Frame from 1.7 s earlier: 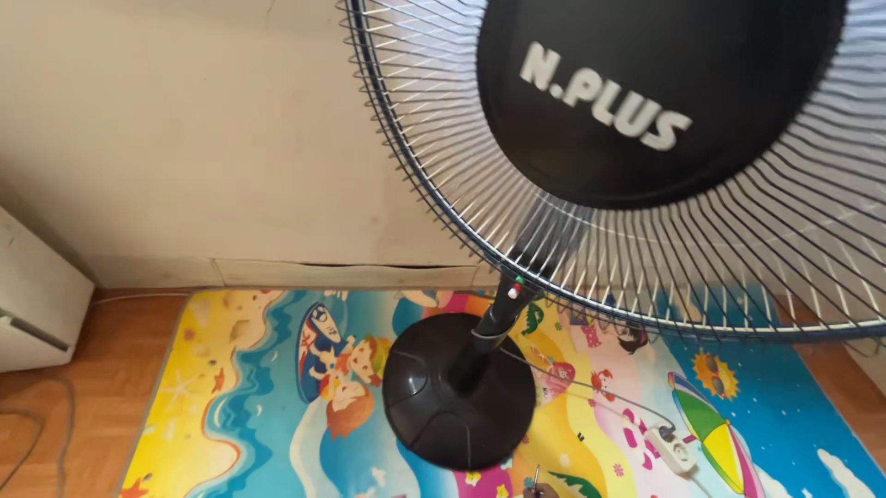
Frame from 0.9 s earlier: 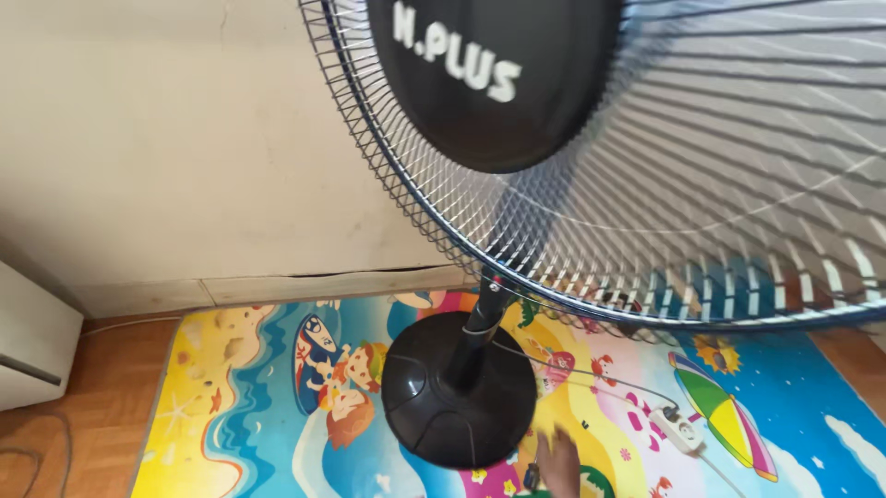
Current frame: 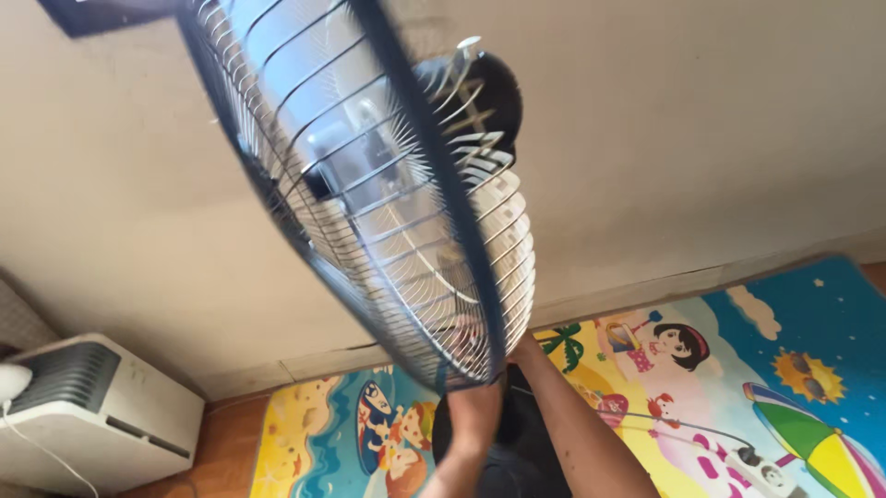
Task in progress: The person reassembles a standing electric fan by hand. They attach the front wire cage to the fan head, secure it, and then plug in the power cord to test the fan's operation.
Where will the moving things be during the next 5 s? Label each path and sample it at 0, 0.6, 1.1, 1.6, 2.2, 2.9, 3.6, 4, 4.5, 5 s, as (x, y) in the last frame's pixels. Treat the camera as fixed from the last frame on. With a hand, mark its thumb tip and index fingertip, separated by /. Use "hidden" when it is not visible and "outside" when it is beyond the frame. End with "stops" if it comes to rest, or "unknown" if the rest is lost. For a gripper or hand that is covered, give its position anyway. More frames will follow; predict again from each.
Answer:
black standing electric fan: (436, 256) (446, 229) (465, 221) (469, 231) (461, 217) (469, 235) (481, 233) (488, 244) (509, 258) (504, 257)
left hand: (505, 349)/(488, 327) (534, 280)/(480, 263) (524, 295)/(501, 267) (504, 326)/(498, 291) (500, 268)/(442, 260) (483, 272)/(451, 248) (466, 273)/(453, 252) (471, 272)/(465, 251) (467, 280)/(467, 271) (469, 276)/(457, 250)
right hand: (469, 310)/(472, 284) (500, 297)/(491, 292) (474, 316)/(499, 265) (470, 327)/(505, 282) (458, 311)/(475, 279) (446, 310)/(455, 276) (465, 320)/(467, 308) (457, 298)/(464, 284) (465, 301)/(474, 289) (507, 349)/(496, 339)

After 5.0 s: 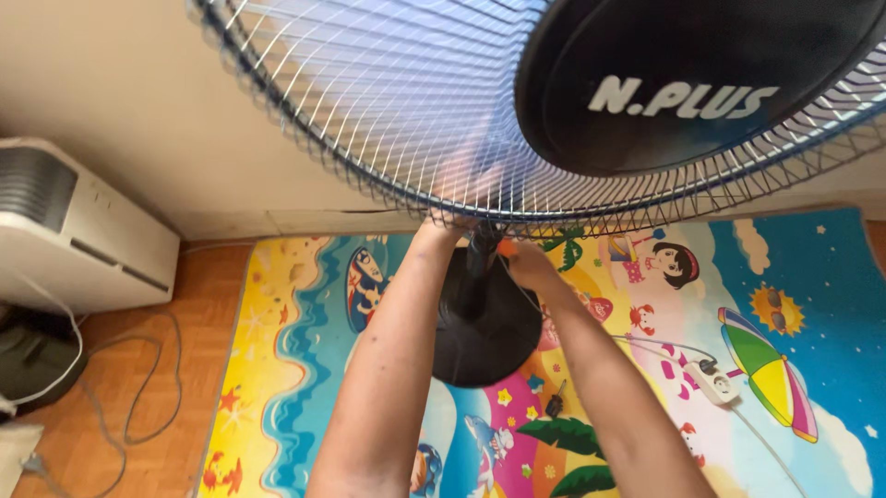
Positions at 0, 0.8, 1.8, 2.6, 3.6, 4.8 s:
black standing electric fan: (540, 152) (525, 139) outside outside hidden hidden
left hand: (501, 170)/(492, 134) (484, 192)/(482, 177) outside (102, 14)/outside outside outside
right hand: (510, 254)/(500, 241) (559, 244)/(557, 234) unknown

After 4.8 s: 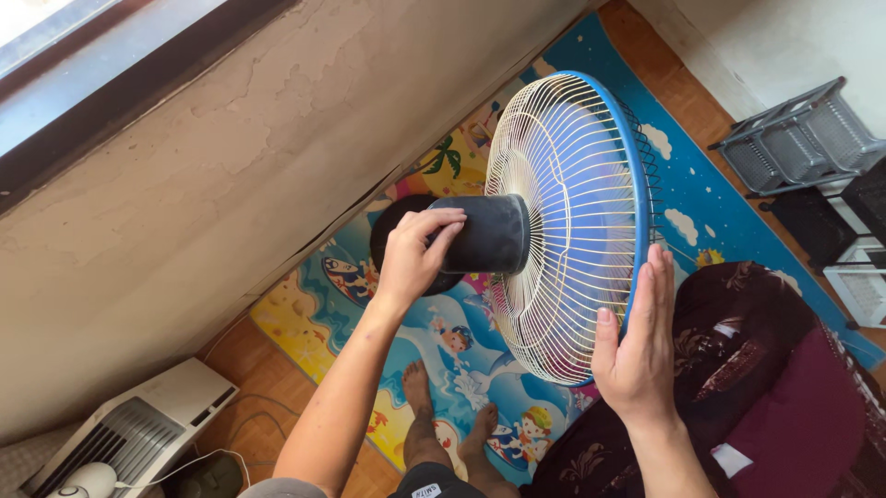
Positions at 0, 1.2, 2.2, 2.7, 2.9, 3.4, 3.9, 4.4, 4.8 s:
black standing electric fan: (540, 238) (553, 244) (544, 186) (560, 172) (554, 152) (573, 142) (566, 155) (554, 175) (524, 176)
left hand: (460, 229)/(461, 216) (530, 400)/(484, 342) (549, 386)/(500, 388) (540, 350)/(494, 348) (544, 344)/(500, 337) (570, 350)/(504, 359) (561, 360)/(479, 371) (557, 364)/(475, 375) (536, 369)/(459, 367)
right hand: (602, 310)/(647, 262) (666, 286)/(658, 248) unknown

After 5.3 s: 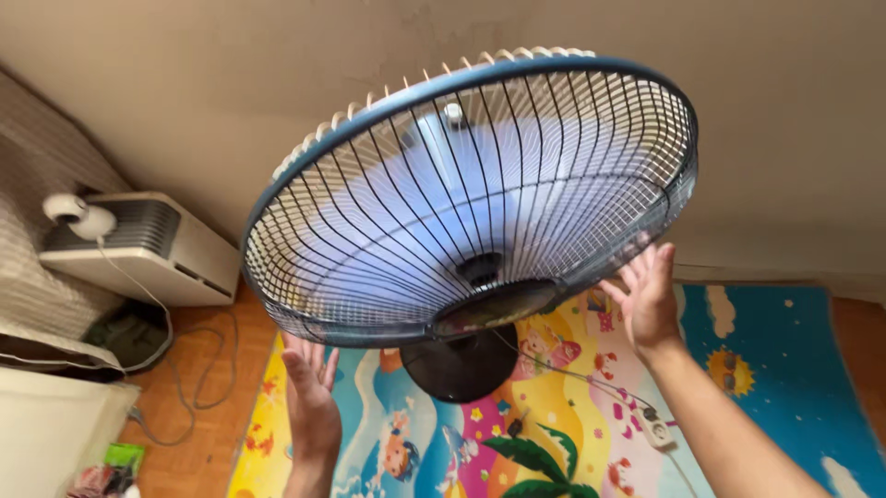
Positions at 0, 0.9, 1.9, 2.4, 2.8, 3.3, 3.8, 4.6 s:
left hand: (282, 351)/(286, 310) (263, 309)/(305, 285) (265, 262)/(299, 243) (258, 249)/(302, 235) (262, 247)/(305, 233) (272, 248)/(308, 236) (286, 251)/(319, 241) (337, 296)/(357, 284)
right hand: (674, 245)/(638, 226) (642, 280)/(624, 251) (624, 319)/(625, 283) (618, 340)/(610, 307) (613, 350)/(600, 315) (610, 356)/(590, 324) (629, 369)/(596, 338) (671, 374)/(622, 348)

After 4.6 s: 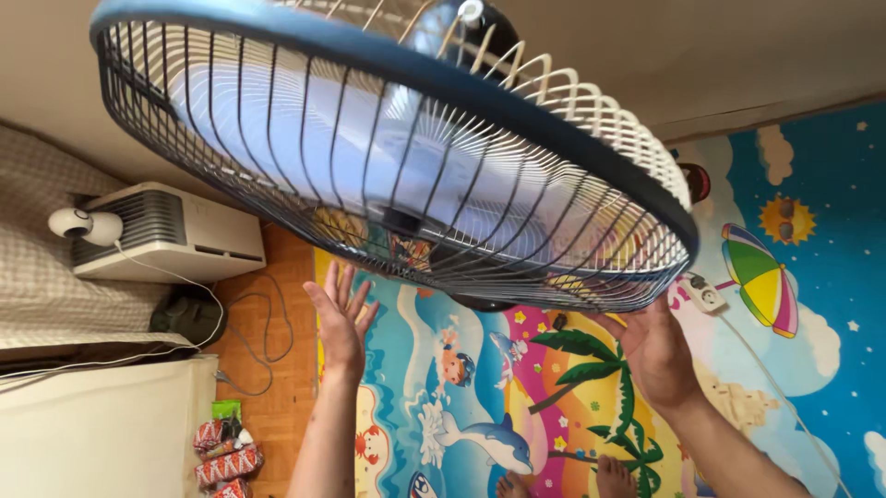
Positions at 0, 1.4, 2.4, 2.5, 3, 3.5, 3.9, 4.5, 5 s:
black standing electric fan: (415, 187) (423, 203) (415, 237) (415, 237) (415, 237) (415, 237) (415, 237) (410, 222) (444, 224)
left hand: (307, 288)/(334, 263) (260, 349)/(286, 313) (175, 263)/(229, 214) (179, 265)/(236, 209) (210, 266)/(255, 225) (257, 261)/(294, 245) (218, 293)/(289, 242) (253, 303)/(320, 277) (300, 316)/(335, 295)
right hand: (662, 293)/(611, 271) (659, 280)/(622, 257) (729, 260)/(730, 214) (730, 242)/(727, 200) (614, 281)/(644, 222) (513, 304)/(535, 248) (516, 294)/(538, 243) (491, 322)/(500, 281) (460, 375)/(489, 319)

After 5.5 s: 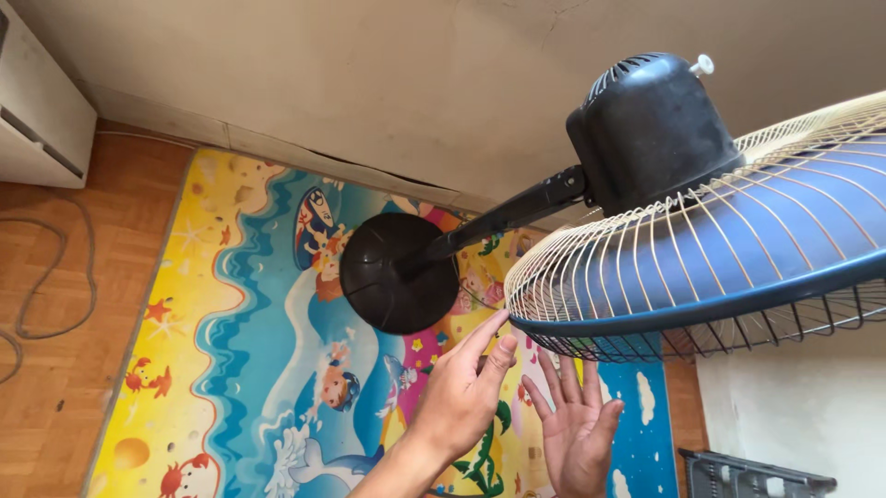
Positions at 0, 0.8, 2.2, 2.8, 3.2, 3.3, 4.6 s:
left hand: (512, 341)/(505, 311) (351, 372)/(374, 355) outside/(883, 272) (742, 412)/(660, 336) (626, 455)/(557, 379) (633, 472)/(564, 393) (738, 427)/(649, 333)
right hand: (627, 400)/(587, 344) (774, 494)/(702, 405) outside outside outside outside (840, 223)/(741, 181)

